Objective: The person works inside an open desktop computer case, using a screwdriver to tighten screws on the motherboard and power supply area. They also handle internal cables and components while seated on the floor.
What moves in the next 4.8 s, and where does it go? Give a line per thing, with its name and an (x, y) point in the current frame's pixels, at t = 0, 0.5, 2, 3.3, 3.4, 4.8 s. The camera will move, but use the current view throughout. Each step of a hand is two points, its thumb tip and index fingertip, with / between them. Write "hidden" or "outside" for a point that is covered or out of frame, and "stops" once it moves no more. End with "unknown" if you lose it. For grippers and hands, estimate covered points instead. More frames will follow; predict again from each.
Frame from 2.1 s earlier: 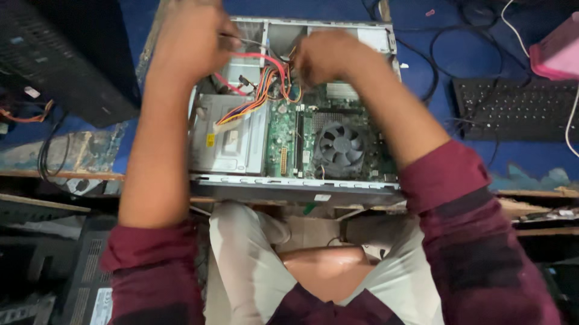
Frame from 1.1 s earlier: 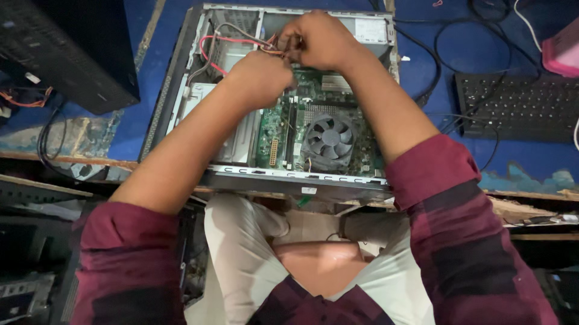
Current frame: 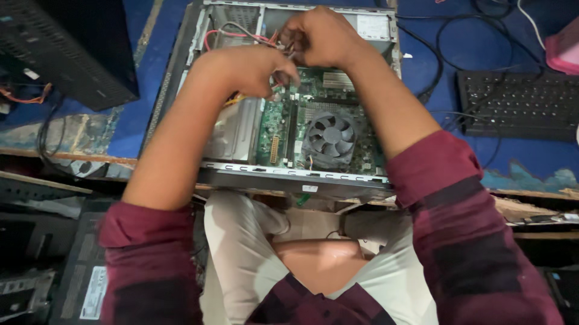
multicoloured power cable bundle: (235, 98) (247, 56) (207, 68) (207, 67) (207, 61) (211, 67)
red SATA cable: (220, 32) (243, 35) (211, 31) (215, 28) stops
grey cable with white connector: (228, 24) (245, 18) (201, 40) (215, 27) (200, 33) (214, 39)
left hand: (270, 101)/(294, 84) (226, 26)/(229, 10) (275, 86)/(278, 82) (280, 83)/(283, 79) (275, 83)/(277, 73) (290, 80)/(283, 80)
right hand: (296, 61)/(287, 43) (276, 71)/(282, 42) (292, 45)/(289, 34) (295, 34)/(292, 16) (292, 29)/(300, 20) (295, 32)/(303, 25)

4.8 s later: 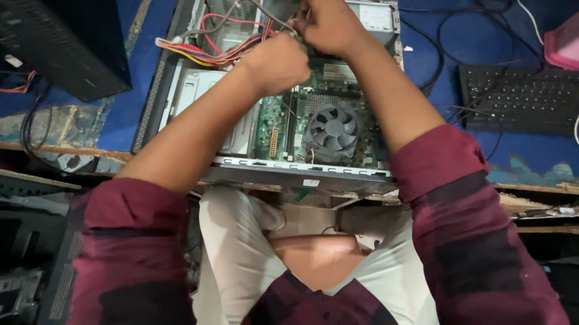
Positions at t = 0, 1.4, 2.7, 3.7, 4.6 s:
grey cable with white connector: (213, 29) (203, 24) (189, 24) (189, 30) (190, 29)
left hand: (291, 75)/(284, 74) (283, 74)/(287, 77) (293, 82)/(286, 70) (292, 84)/(287, 72) (285, 85)/(288, 76)
right hand: (297, 25)/(305, 18) (297, 22)/(307, 20) (323, 85)/(321, 79) (325, 67)/(326, 52) (454, 53)/(465, 75)

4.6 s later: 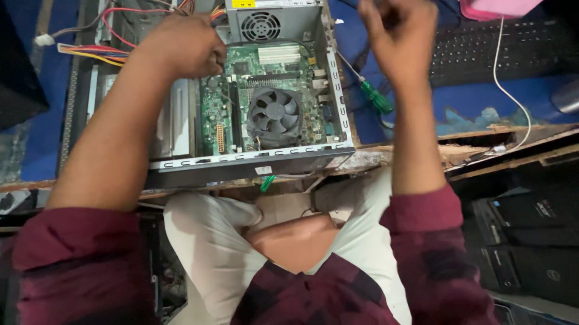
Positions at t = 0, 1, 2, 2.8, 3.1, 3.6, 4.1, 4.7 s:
green-handled screwdriver: (366, 87) (254, 52) stops
right hand: (365, 8)/(381, 28) (259, 50)/(267, 41) (260, 58)/(263, 53) (259, 57)/(267, 52) stops

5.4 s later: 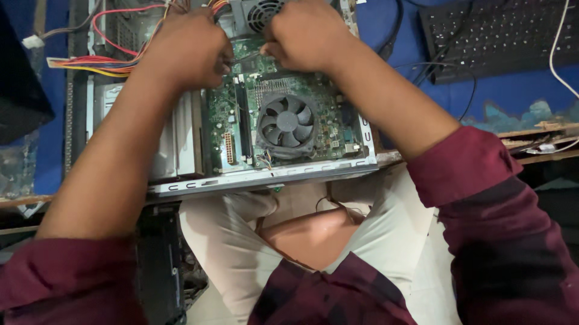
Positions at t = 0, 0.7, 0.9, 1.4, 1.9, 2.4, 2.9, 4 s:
red SATA cable: (101, 14) (98, 7) (102, 8) (102, 18) (106, 15) (108, 11) (106, 29) (114, 34)
grey cable with white connector: (80, 26) (81, 25) (83, 25) (82, 26) (91, 27) (90, 41) (85, 29) (88, 34)

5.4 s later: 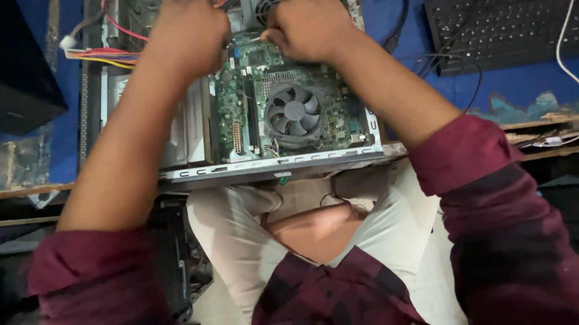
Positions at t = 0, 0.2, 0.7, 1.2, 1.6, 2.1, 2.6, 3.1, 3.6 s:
multicoloured power cable bundle: (118, 58) (84, 51) (148, 62) (120, 59) (111, 57) (184, 20) stops
red SATA cable: (113, 23) (98, 19) (96, 18) (94, 16) (94, 16) hidden hidden hidden hidden
green-handled screwdriver: (261, 39) (257, 23) outside outside outside outside (212, 18) stops
left hand: (209, 45)/(209, 35) (210, 51)/(215, 33) (212, 19)/(187, 15) (203, 37)/(204, 0) (199, 30)/(204, 20) (184, 43)/(199, 12) (178, 46)/(191, 12) (177, 49)/(193, 11) (178, 53)/(194, 8)
right hand: (263, 36)/(276, 30) (263, 24)/(275, 15) outside/(285, 2) outside/(286, 9) outside/(286, 9) (249, 24)/(252, 1) (220, 39)/(221, 20) (219, 15)/(222, 15) (215, 13)/(213, 10)

